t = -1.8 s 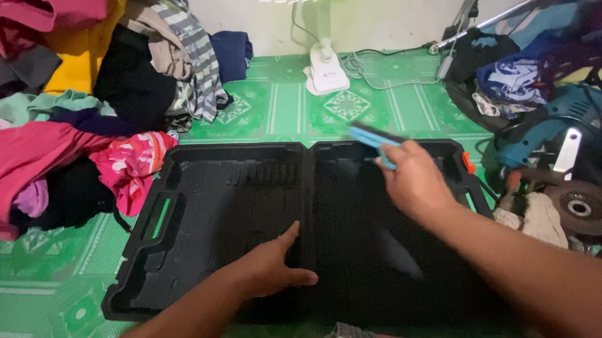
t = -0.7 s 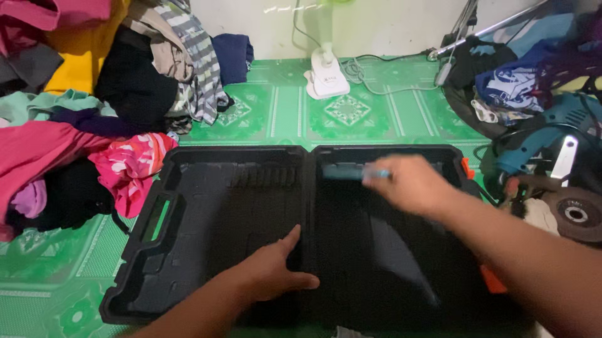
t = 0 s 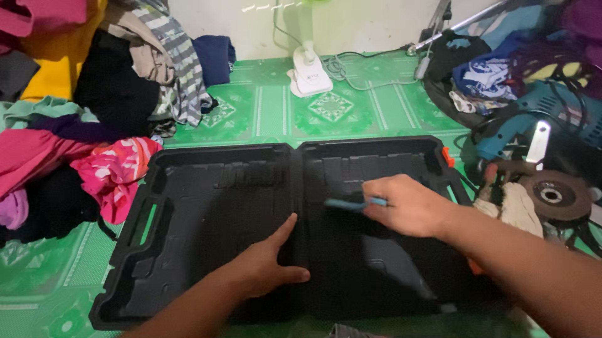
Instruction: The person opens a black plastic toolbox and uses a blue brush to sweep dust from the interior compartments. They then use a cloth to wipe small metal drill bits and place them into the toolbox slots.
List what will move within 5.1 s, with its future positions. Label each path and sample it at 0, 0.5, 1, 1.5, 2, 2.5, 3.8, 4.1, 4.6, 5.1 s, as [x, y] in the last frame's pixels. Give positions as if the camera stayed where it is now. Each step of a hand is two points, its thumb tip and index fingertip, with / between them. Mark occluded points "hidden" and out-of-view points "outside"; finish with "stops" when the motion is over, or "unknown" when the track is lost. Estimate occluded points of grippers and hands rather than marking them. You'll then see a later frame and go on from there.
blue brush with black bristles: [350, 205] [405, 176] [399, 159] [369, 211] [378, 238] [351, 262] [358, 245] [365, 232] [368, 236] [360, 247]
left hand: [309, 277]/[290, 216] [309, 274]/[292, 214] [307, 275]/[292, 215] [306, 276]/[287, 217] [295, 323]/[280, 253] [289, 319]/[282, 273] [285, 310]/[283, 302] [286, 310]/[282, 300] stops
right hand: [370, 210]/[375, 204] [421, 187]/[411, 170] [407, 176]/[414, 167] [392, 223]/[393, 221] [398, 258]/[405, 257] [384, 241]/[385, 268] [387, 220]/[384, 246] [399, 201]/[398, 224] [401, 207]/[400, 234] [382, 219]/[393, 246]

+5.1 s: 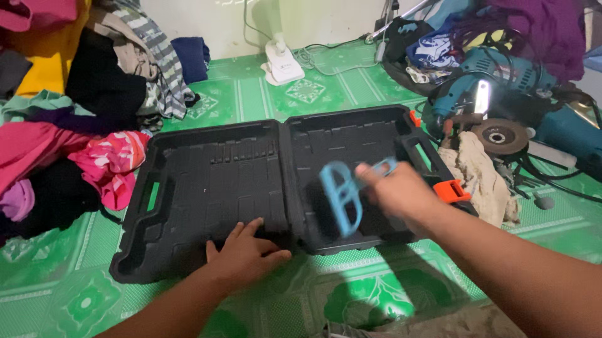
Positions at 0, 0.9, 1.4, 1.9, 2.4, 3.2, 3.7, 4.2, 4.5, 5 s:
blue brush with black bristles: [344, 195] [398, 200] [400, 183] [376, 189] [347, 196] [334, 187] [333, 188] [327, 198] [316, 196] [256, 235]
left hand: [289, 257]/[278, 256] [291, 252]/[272, 248] [292, 252]/[272, 247] [285, 258]/[272, 249] [289, 260]/[279, 254] [282, 262]/[285, 253] [284, 263]/[291, 252] [284, 263]/[288, 249] [273, 271]/[269, 255] [202, 287]/[167, 235]
right hand: [359, 168]/[371, 190] [406, 202]/[397, 196] [411, 179]/[404, 179] [382, 186]/[376, 186] [362, 187]/[354, 190] [351, 160]/[343, 167] [338, 161]/[333, 172] [329, 169]/[326, 181] [325, 160]/[320, 172] [269, 218]/[261, 226]

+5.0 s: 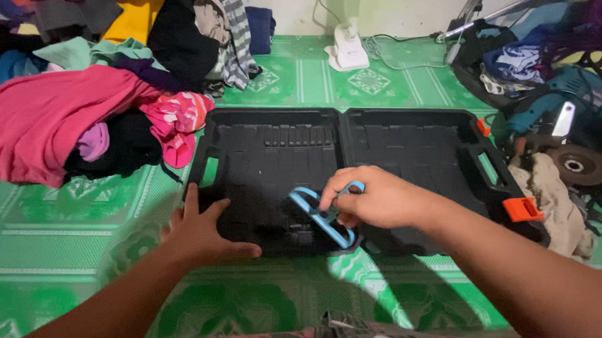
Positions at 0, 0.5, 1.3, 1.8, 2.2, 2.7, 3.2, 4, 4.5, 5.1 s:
black plastic toolbox: [350, 176] [350, 176] [350, 176] [358, 186] [358, 185] [357, 180] [354, 175] stops
blue brush with black bristles: [322, 216] [304, 217] [307, 161] [308, 154] [300, 141] [303, 135] [293, 137] [253, 129] [255, 154] [279, 159]
left hand: [258, 254]/[226, 199] [253, 261]/[224, 202] [258, 262]/[216, 196] [218, 203]/[196, 189] [208, 210]/[197, 197] [210, 210]/[189, 192] [209, 209]/[191, 191] [211, 211]/[191, 196] [212, 212]/[193, 194] [214, 211]/[198, 211]
right hand: [338, 202]/[328, 208] [325, 203]/[312, 206] [326, 173]/[318, 166] [315, 175]/[311, 168] [317, 157]/[308, 154] [314, 139]/[310, 136] [307, 144]/[304, 138] [264, 137]/[264, 132] [267, 152]/[270, 150] [281, 164]/[295, 165]

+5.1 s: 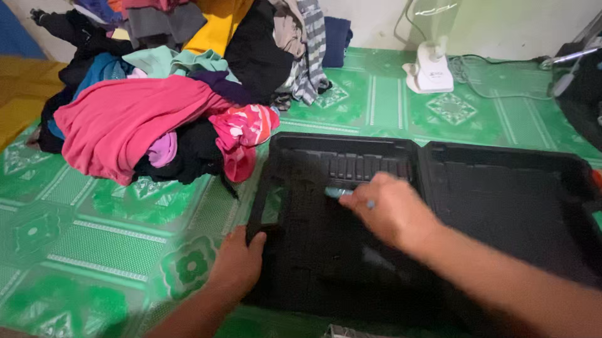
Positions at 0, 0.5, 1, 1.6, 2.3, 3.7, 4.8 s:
blue brush with black bristles: [340, 194] [343, 189] [354, 207] [384, 218] [361, 224] [335, 213] [331, 192]
left hand: [262, 234]/[245, 229] [257, 235]/[243, 232] [252, 250]/[238, 220] [254, 255]/[251, 220] [255, 255]/[252, 219] [258, 252]/[242, 224] [257, 253]/[250, 236]
right hand: [343, 202]/[357, 202] [365, 204]/[359, 194] [372, 214]/[371, 209] [391, 198]/[392, 201] [374, 209]/[369, 211] [359, 214]/[355, 209] [333, 214]/[326, 200]

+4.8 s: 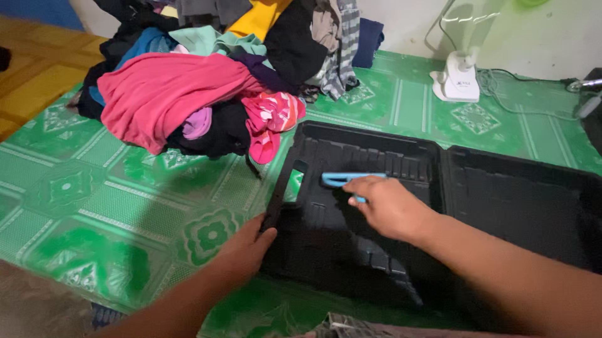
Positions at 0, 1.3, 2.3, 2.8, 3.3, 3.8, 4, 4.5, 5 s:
blue brush with black bristles: [350, 180] [334, 196] [326, 211] [323, 206] [319, 214] [310, 203] [334, 231] [312, 181] [302, 185]
left hand: [272, 230]/[265, 215] [265, 239]/[260, 216] [282, 269]/[265, 210] [278, 268]/[259, 211] [271, 267]/[263, 218] [271, 266]/[262, 224] [271, 263]/[259, 221] [265, 231]/[258, 206] [210, 185]/[217, 196]
right hand: [350, 201]/[344, 188] [365, 199]/[356, 194] [350, 196]/[341, 200] [351, 194]/[343, 198] [342, 204]/[335, 207] [358, 183]/[350, 186] [344, 201]/[345, 198] [363, 149]/[357, 152] [358, 156]/[353, 158]

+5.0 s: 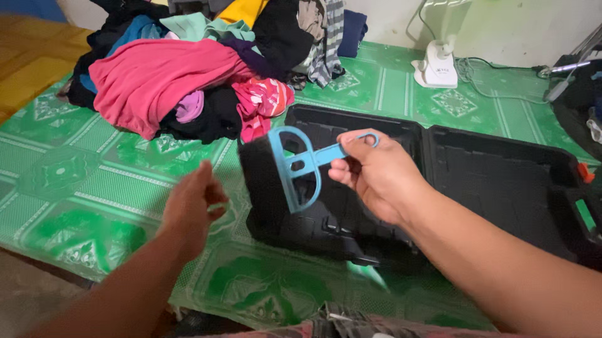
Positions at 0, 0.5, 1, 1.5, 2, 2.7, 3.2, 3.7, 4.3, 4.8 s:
black plastic toolbox: [431, 195] [431, 195] [431, 195] [430, 202] [435, 195] [463, 198] [506, 212] [544, 214] [553, 222] [545, 219]
blue brush with black bristles: [295, 167] [371, 206] [356, 223] [399, 191] [411, 212] [403, 273] [350, 297] [430, 270] [411, 278] [419, 261]
left hand: [206, 170]/[214, 181] [222, 187]/[227, 210] [261, 219]/[255, 222] [271, 188]/[262, 205] [278, 167]/[257, 180] [268, 171]/[264, 172] [285, 172]/[278, 159] [300, 195]/[295, 165] [299, 194]/[284, 176] [300, 196]/[286, 174]
right hand: [348, 139]/[343, 141] [369, 161]/[376, 168] [369, 182]/[369, 187] [430, 174]/[423, 175] [454, 218]/[441, 217] [449, 307]/[439, 282] [388, 322]/[390, 306] [465, 304]/[474, 286] [468, 295]/[463, 291] [454, 290]/[454, 280]

